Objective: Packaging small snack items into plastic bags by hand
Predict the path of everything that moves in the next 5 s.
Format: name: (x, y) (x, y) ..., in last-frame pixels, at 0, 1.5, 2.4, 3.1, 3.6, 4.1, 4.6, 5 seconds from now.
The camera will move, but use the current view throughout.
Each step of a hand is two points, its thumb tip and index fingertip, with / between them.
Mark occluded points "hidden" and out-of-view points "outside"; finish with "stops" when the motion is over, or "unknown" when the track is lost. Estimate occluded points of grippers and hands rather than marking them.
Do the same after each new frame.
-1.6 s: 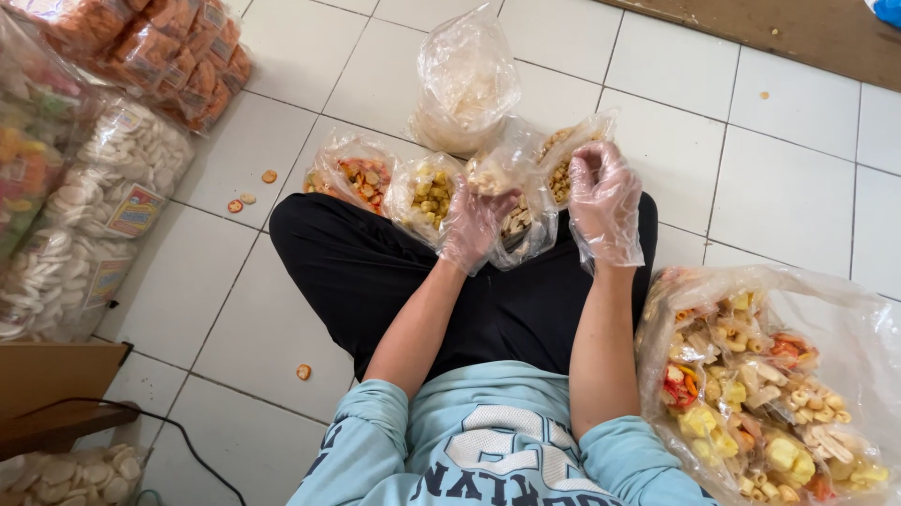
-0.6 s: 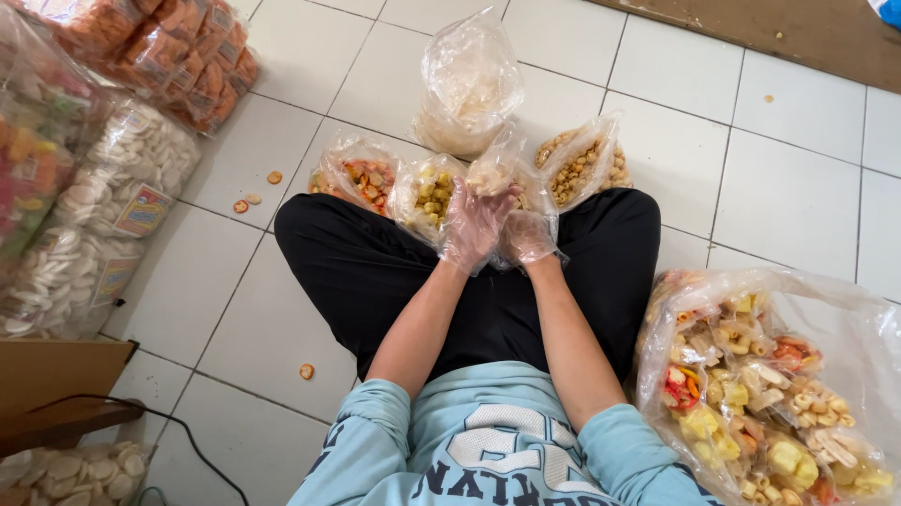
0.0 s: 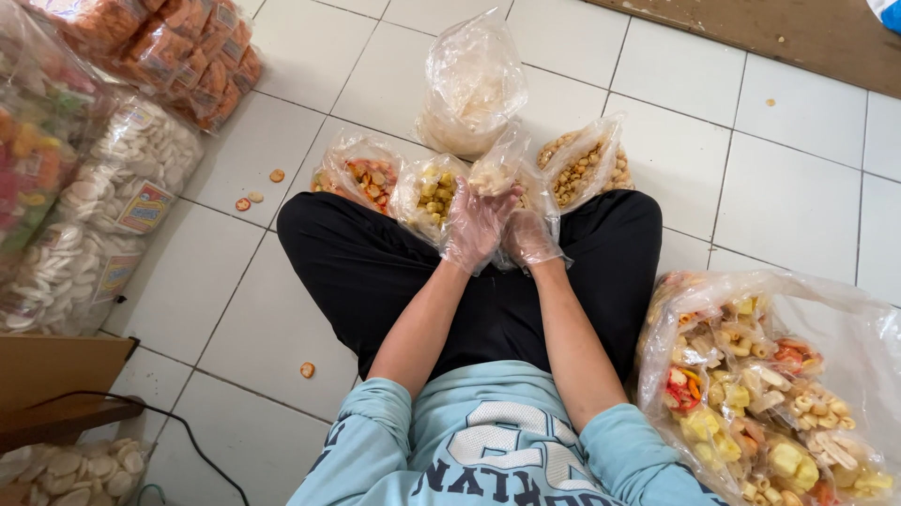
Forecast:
right hand: (497, 213)/(496, 215) (536, 162)/(549, 147) (530, 168)/(546, 150) (531, 174)/(545, 151) (546, 171)/(552, 151) (504, 213)/(507, 197) (498, 214)/(505, 199) (501, 201)/(504, 196)

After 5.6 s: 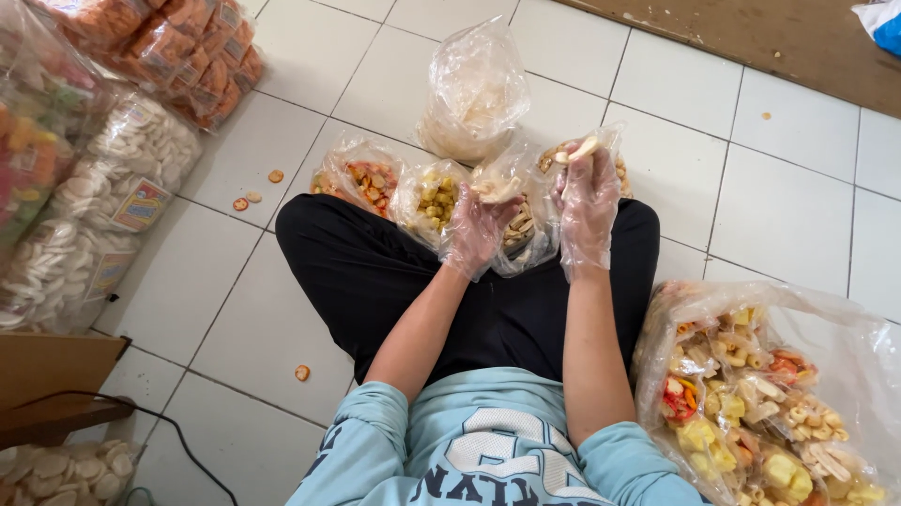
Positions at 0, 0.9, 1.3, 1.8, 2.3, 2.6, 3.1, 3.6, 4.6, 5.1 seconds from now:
small clear plastic bag of pale snack sticks: (497, 179) (501, 181) (502, 181) (503, 180) (502, 182) (505, 184) (511, 183) (522, 188) (545, 200) (522, 192)
handful of pale snack sticks: (579, 150) (567, 168) (560, 174) (555, 182) (555, 182) (556, 182) (580, 189) hidden hidden hidden
left hand: (462, 183)/(498, 180) (468, 179)/(501, 181) (466, 180)/(500, 180) (466, 179)/(501, 184) (468, 183)/(500, 185) (476, 183)/(508, 184) (479, 184)/(511, 187) (483, 184)/(520, 192) (502, 191)/(537, 205) (488, 186)/(522, 195)
right hand: (579, 152)/(568, 151) (550, 166)/(551, 159) (537, 176)/(535, 167) (534, 177)/(537, 162) (530, 183)/(554, 165) (533, 184)/(562, 169) (532, 178)/(568, 171) (580, 152)/(566, 158) (642, 160)/(623, 153) (636, 166)/(625, 159)

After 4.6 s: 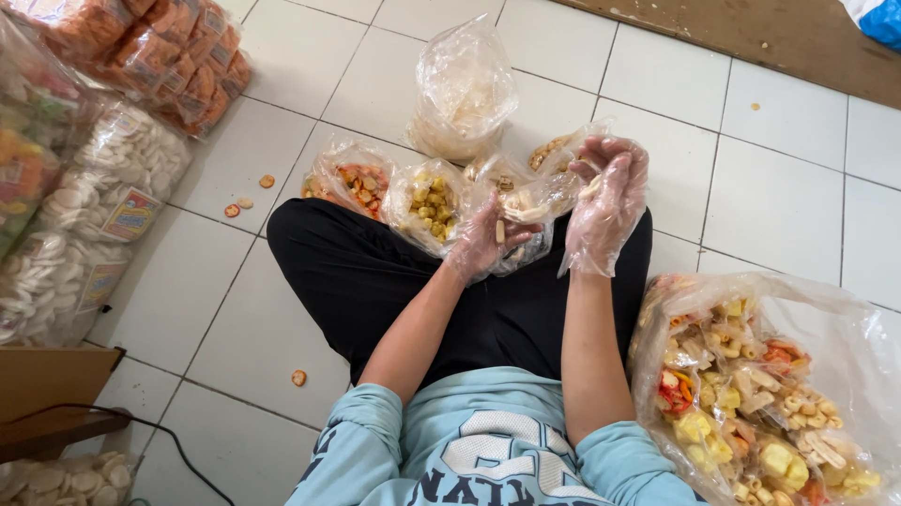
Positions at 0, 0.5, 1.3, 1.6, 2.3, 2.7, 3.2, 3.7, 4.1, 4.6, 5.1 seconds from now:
small clear plastic bag of pale snack sticks: (535, 197) (513, 189) (491, 177) (491, 177) (504, 181) (507, 180) (487, 176) (489, 172) (488, 170) (496, 180) (501, 181)
left hand: (493, 189)/(527, 201) (478, 184)/(513, 192) (454, 180)/(492, 178) (452, 180)/(488, 177) (469, 186)/(496, 188) (471, 186)/(501, 195) (460, 183)/(488, 184) (464, 176)/(492, 181) (460, 173)/(486, 182) (461, 183)/(488, 178) (466, 182)/(497, 180)
right hand: (628, 154)/(609, 148) (622, 160)/(611, 154) (471, 215)/(499, 208) (497, 205)/(511, 216) (541, 186)/(556, 197) (540, 176)/(553, 168) (532, 179)/(536, 176) (477, 214)/(481, 204) (467, 216)/(471, 207) (533, 179)/(535, 177) (530, 177)/(544, 164)

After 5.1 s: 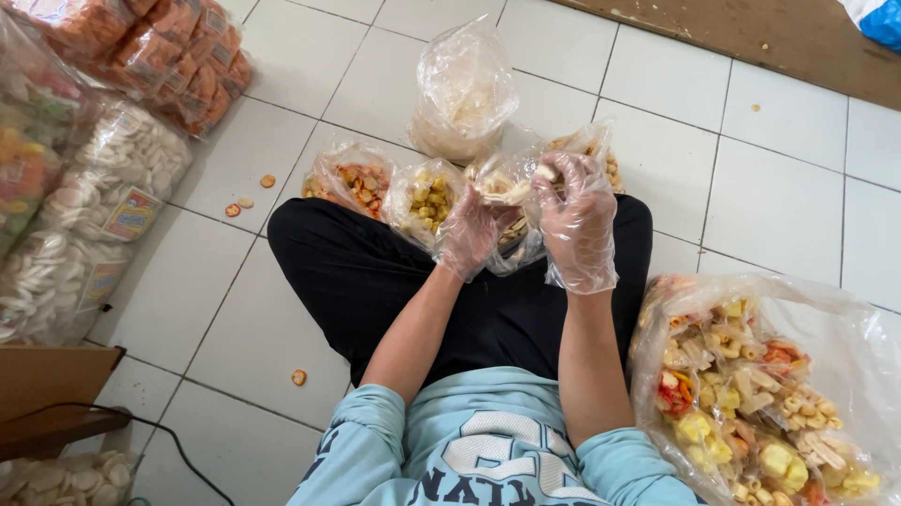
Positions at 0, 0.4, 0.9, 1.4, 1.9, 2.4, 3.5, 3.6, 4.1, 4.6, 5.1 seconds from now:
small clear plastic bag of pale snack sticks: (503, 181) (500, 181) (489, 176) (508, 186) (528, 174) (505, 187) (493, 180) stops
left hand: (468, 182)/(498, 180) (466, 183)/(496, 183) (465, 179)/(495, 177) (478, 186)/(509, 192) (472, 183)/(516, 190) (471, 179)/(511, 187) (460, 177)/(497, 177) stops
right hand: (532, 177)/(546, 164) (533, 183)/(538, 178) (527, 179)/(540, 154) (541, 190)/(553, 173) (538, 182)/(538, 177) (523, 200)/(523, 195) (481, 225)/(493, 205) (483, 226)/(493, 207) (484, 225)/(486, 207) (487, 222)/(492, 215) (488, 226)/(494, 217)

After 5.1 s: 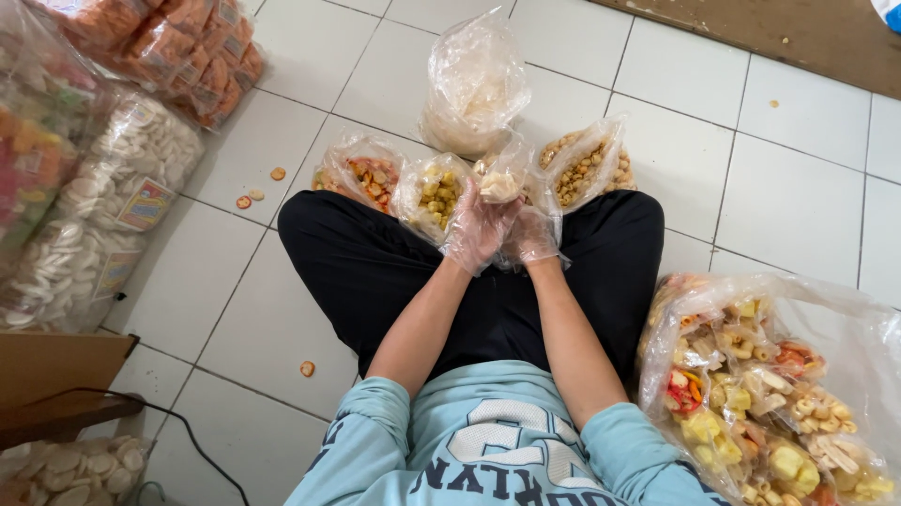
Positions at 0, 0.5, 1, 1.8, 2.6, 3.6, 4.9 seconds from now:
right hand: (496, 221)/(502, 212) (496, 206)/(502, 199) (503, 197)/(505, 199) (594, 157)/(580, 154) (584, 148)/(573, 153) (571, 153)/(559, 161) (546, 166)/(546, 156)

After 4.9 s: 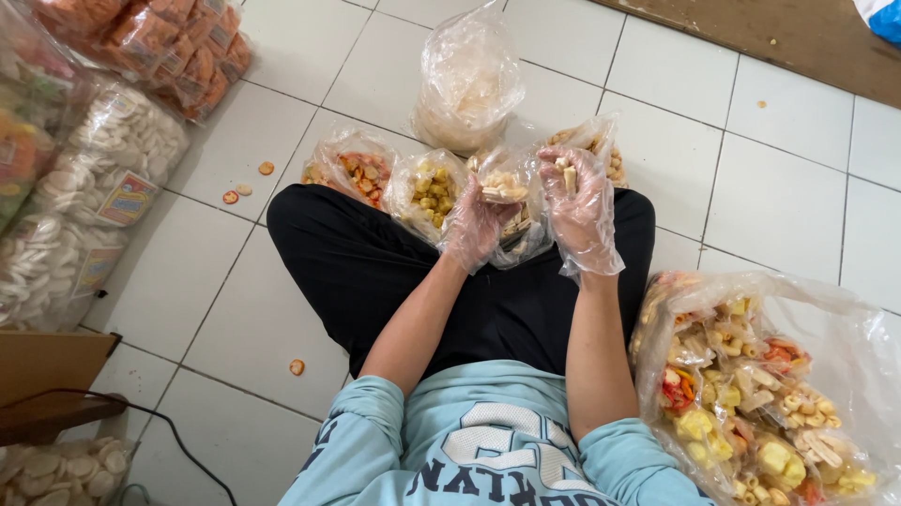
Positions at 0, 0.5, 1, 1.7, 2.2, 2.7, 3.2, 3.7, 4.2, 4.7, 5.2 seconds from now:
right hand: (541, 163)/(541, 153) (532, 168)/(532, 154) (543, 164)/(541, 153) (543, 163)/(548, 156) (548, 157)/(559, 153) (537, 171)/(553, 162) (541, 160)/(548, 153) (549, 157)/(543, 156) (558, 160)/(550, 161) (571, 164)/(554, 149) (565, 169)/(561, 149)

